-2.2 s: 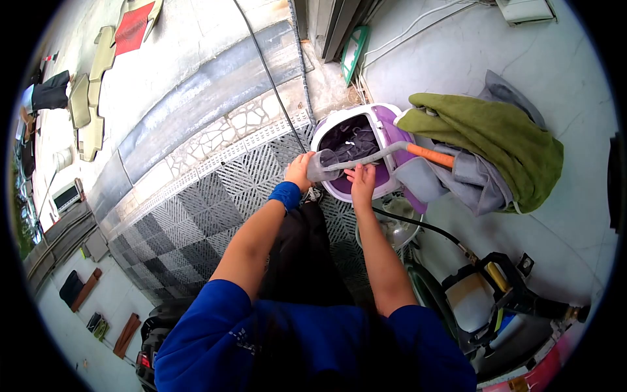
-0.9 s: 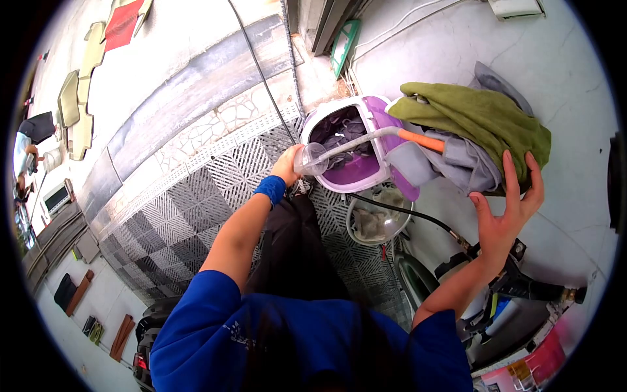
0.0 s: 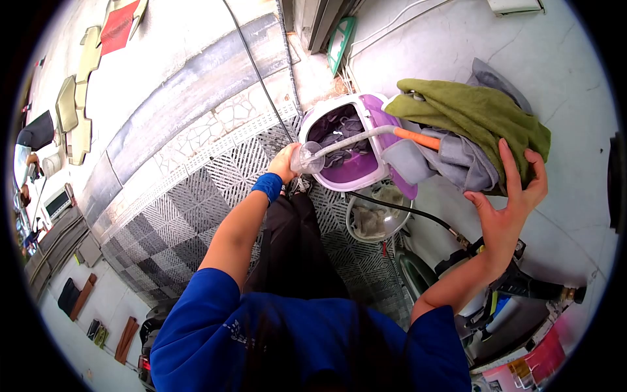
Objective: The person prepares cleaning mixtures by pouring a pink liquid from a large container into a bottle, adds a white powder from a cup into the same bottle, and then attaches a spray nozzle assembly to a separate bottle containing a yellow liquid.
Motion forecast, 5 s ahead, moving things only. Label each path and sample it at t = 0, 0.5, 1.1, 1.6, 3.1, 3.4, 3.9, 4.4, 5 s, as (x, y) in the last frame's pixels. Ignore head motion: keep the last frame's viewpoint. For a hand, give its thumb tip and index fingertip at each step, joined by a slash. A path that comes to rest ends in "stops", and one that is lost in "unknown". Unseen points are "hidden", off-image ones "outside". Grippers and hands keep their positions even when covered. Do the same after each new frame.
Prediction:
clear plastic measuring cup: (308, 158) (307, 157) (301, 165) (277, 162) hidden hidden hidden hidden hidden
left hand: (298, 174)/(299, 145) (298, 174)/(299, 144) (297, 172)/(298, 149) (275, 172)/(270, 147) unknown
right hand: (474, 193)/(505, 144) (470, 194)/(500, 145) (359, 221)/(360, 201) (333, 141)/(346, 123) unknown

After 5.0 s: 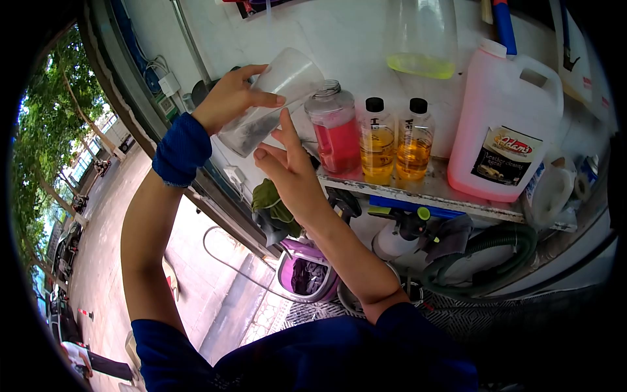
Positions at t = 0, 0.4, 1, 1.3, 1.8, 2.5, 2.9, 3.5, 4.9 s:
clear plastic measuring cup: (270, 102) (271, 100) (272, 98) (271, 98) (271, 96) (270, 98) (264, 133) (238, 276) (297, 269)
left hand: (280, 101)/(264, 72) (280, 99)/(264, 70) (280, 98)/(266, 67) (280, 98)/(265, 66) (279, 97)/(267, 68) (278, 100)/(265, 70) (274, 156)/(241, 113) (260, 293)/(225, 278) (310, 298)/(297, 258)

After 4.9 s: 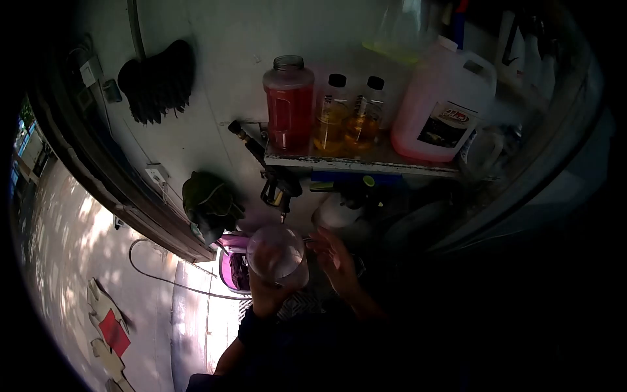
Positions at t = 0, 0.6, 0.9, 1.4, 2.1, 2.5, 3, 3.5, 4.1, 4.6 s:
clear plastic measuring cup: (277, 256) (345, 232) (315, 216) (279, 233) (269, 235) (306, 157) (362, 124) (334, 103) (288, 123) hidden
wide bottle of pink liquid: (290, 106) (290, 106) (290, 106) (290, 106) (290, 106) (290, 106) (291, 105) (271, 106) (203, 208) (188, 253)
small black-capped bottle of yellow liquid: (331, 116) (331, 116) (331, 116) (331, 116) (352, 106) (356, 101) (356, 101) (356, 101) (356, 101) hidden
small black-capped bottle of amber liquid: (365, 116) (365, 116) (365, 116) (381, 110) (385, 110) (385, 110) (385, 110) (385, 110) (385, 110) hidden
left hand: (301, 282)/(273, 245) (354, 266)/(326, 214) (336, 254)/(301, 203) (300, 264)/(262, 219) (292, 266)/(249, 222) (326, 190)/(286, 147) (310, 121)/(253, 93) (294, 129)/(242, 105) (236, 230)/(180, 200) (215, 273)/(157, 263)
right hand: (317, 257)/(320, 230) (340, 270)/(360, 224) (357, 179)/(384, 152) (371, 132)/(394, 103) (342, 123)/(350, 94) (331, 184)/(351, 145) (331, 156)/(373, 123) (307, 135)/(355, 108) (250, 5)/outside outside

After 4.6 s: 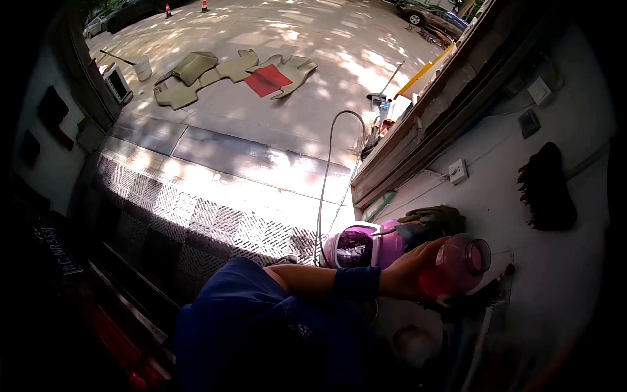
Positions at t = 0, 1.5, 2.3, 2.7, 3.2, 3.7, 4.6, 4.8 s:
wide bottle of pink liquid: (454, 267) (433, 279) (434, 272) (429, 275) (426, 281) (424, 282) (423, 283) (418, 276)
purple and white foam nozzle: hidden (579, 259) (489, 254) (481, 247) (470, 254) (464, 261) stops
left hand: (439, 296)/(449, 236) (419, 300)/(434, 253) (418, 299)/(434, 246) (413, 299)/(430, 250) (411, 304)/(429, 253) (410, 306)/(427, 259) (408, 303)/(424, 249) (409, 297)/(423, 250)

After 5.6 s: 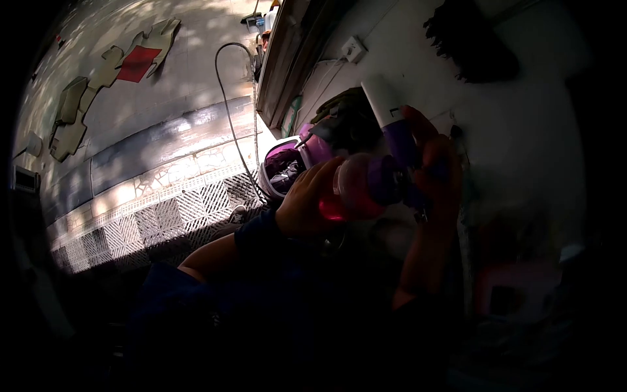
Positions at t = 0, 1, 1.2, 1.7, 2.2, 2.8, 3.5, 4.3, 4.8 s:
wide bottle of pink liquid: (353, 189) (347, 161) (329, 137) (348, 177) (341, 175) (365, 162) (415, 196) (577, 148) (558, 136)
purple and white foam nozzle: (400, 152) (397, 115) (391, 123) (403, 132) (401, 127) (419, 142) (499, 123) hidden (592, 112)
left hand: (347, 215)/(340, 156) (356, 201)/(343, 130) (351, 189)/(338, 120) (359, 215)/(359, 151) (348, 216)/(353, 140) (369, 198)/(370, 135) (391, 194)/(436, 187) (589, 143)/(580, 127) (565, 123)/(559, 116)
right hand: (412, 173)/(424, 157) (389, 150)/(423, 83) (429, 196)/(442, 110) (396, 87)/(381, 92) (442, 166)/(438, 146) (415, 137)/(416, 139) (421, 220)/(438, 179) (586, 139)/(585, 154) (565, 127)/(568, 148)

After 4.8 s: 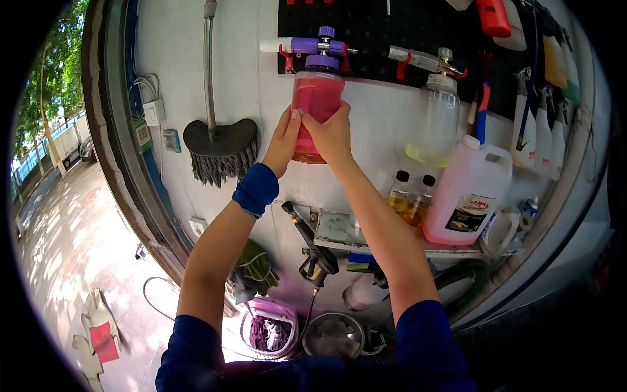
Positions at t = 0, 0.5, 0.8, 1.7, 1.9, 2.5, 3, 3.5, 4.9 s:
clear bottle with yellow-green liquid: (434, 123) (434, 123) (436, 124) (311, 306) (306, 331) (297, 318) (298, 304) (335, 310) (422, 251)
clear and brass foam nozzle: (433, 63) (433, 63) (433, 63) (277, 265) (272, 307) (241, 324) (242, 283) (286, 267) (369, 139)
left hand: (295, 110)/(299, 104) (302, 136)/(292, 114) (359, 184)/(359, 147) (272, 315)/(267, 270) (270, 340)/(272, 307) (249, 317)/(252, 314) (268, 300)/(265, 277) (311, 289)/(308, 262) (435, 175)/(416, 165)
right hand: (301, 111)/(332, 104) (449, 161)/(418, 163) (462, 143)/(427, 137) (357, 298)/(330, 273) (333, 300)/(306, 297) (349, 306)/(332, 288) (349, 298)/(324, 282) (370, 293)/(336, 294) (439, 288)/(425, 260)

